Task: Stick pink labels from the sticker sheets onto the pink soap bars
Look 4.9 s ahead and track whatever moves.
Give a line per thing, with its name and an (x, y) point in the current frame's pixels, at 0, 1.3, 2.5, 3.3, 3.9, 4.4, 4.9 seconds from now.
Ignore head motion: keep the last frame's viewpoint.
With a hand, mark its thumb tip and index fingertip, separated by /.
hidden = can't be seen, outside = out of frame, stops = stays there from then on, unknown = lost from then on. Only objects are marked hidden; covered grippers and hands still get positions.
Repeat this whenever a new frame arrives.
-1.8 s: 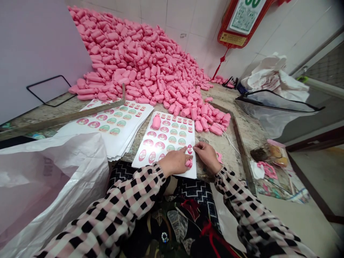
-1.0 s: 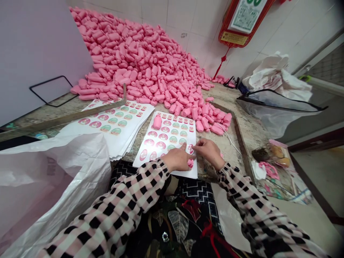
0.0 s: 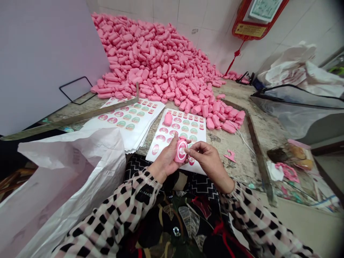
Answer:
pink soap bar: (181, 151) (195, 160) hidden hidden hidden hidden hidden
pink soap bar: hidden hidden hidden (211, 124) (192, 162) (199, 176) (201, 177)
pink oval label: (182, 150) (196, 161) hidden hidden hidden hidden hidden
left hand: (177, 134)/(189, 143) (201, 155)/(203, 152) (202, 169)/(203, 168) (193, 164)/(195, 162) (198, 168)/(197, 164) (194, 179)/(204, 167) (197, 179)/(206, 165)
right hand: (188, 150)/(191, 153) (201, 153)/(199, 156) (225, 181)/(221, 180) (209, 127)/(213, 124) (212, 157)/(209, 157) (210, 157)/(209, 159) (208, 160)/(208, 162)

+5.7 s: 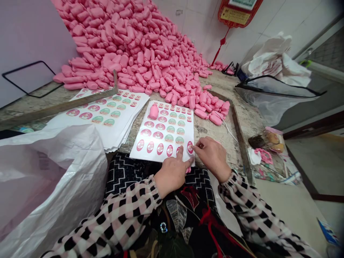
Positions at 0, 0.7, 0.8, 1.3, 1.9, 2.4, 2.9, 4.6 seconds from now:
pink soap bar: (189, 170) (170, 155) (170, 155) (170, 156) (170, 158) (180, 159) (212, 175) hidden
pink oval label: (190, 148) (172, 154) (171, 154) (170, 156) (170, 159) (180, 162) (212, 180) hidden
left hand: (186, 172)/(194, 158) (166, 138)/(178, 143) (165, 138)/(179, 143) (165, 139)/(180, 144) (166, 140)/(181, 145) (180, 149)/(185, 149) (186, 159)/(187, 153) (175, 155)/(179, 151)
right hand: (194, 146)/(198, 149) (178, 155)/(181, 156) (178, 155)/(180, 157) (177, 157)/(178, 158) (180, 159)/(183, 158) (183, 151)/(183, 153) (211, 171)/(211, 170) unknown

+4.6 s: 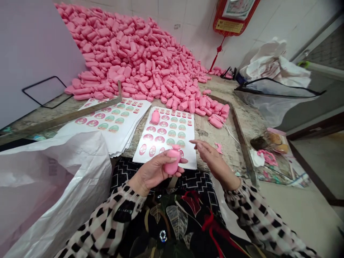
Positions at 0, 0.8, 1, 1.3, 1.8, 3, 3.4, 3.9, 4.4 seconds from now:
pink soap bar: (172, 161) (180, 174) (180, 174) (181, 174) (183, 174) (167, 157) (168, 158) (168, 160) (180, 167)
pink oval label: (181, 153) (181, 153) (181, 153) (181, 153) (180, 156) (166, 157) (164, 159) (166, 163) (179, 166)
left hand: (177, 158)/(180, 154) (175, 177)/(185, 164) (176, 177)/(185, 164) (178, 176)/(186, 163) (180, 176)/(189, 160) (162, 143)/(173, 145) (160, 143)/(174, 144) (173, 151)/(176, 148) (192, 174)/(187, 155)

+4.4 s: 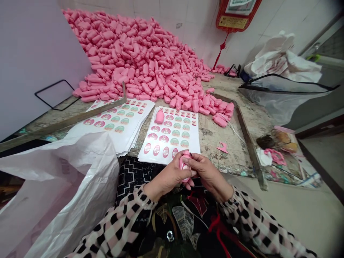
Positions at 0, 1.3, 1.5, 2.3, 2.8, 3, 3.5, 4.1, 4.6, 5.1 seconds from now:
pink soap bar: (160, 116) (157, 116) (161, 123) (173, 166) (175, 172) stops
pink oval label: (175, 153) (175, 153) (175, 153) (175, 153) (175, 153) (175, 153) (175, 153) (175, 153) (175, 153) (177, 146)
left hand: (198, 173)/(192, 154) (176, 158)/(178, 150) (165, 146)/(164, 139) (173, 171)/(179, 159) (172, 175)/(181, 161) (172, 175)/(181, 160) (171, 176)/(181, 161) (174, 174)/(183, 158) (175, 172)/(182, 157) (176, 176)/(181, 159)
right hand: (186, 159)/(183, 162) (157, 117)/(162, 114) (160, 123)/(164, 119) (184, 151)/(183, 152) (183, 153)/(183, 155) (183, 152)/(183, 153) (183, 151)/(183, 154) (181, 154)/(181, 156) (179, 153)/(182, 156) (181, 144)/(185, 147)

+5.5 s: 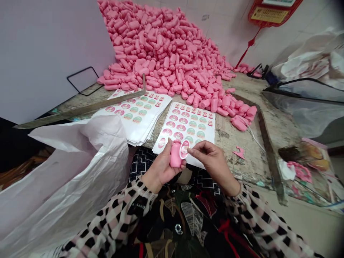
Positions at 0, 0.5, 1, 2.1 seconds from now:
pink soap bar: (176, 154) (179, 156) (180, 158) (206, 177)
pink oval label: (184, 149) (181, 156) (182, 160) (206, 181)
left hand: (171, 139)/(183, 145) (175, 141)/(188, 148) (189, 155)/(190, 149) (214, 197)/(204, 162)
right hand: (192, 150)/(195, 152) (187, 157)/(190, 159) (188, 160)/(190, 161) (208, 179)/(200, 174)

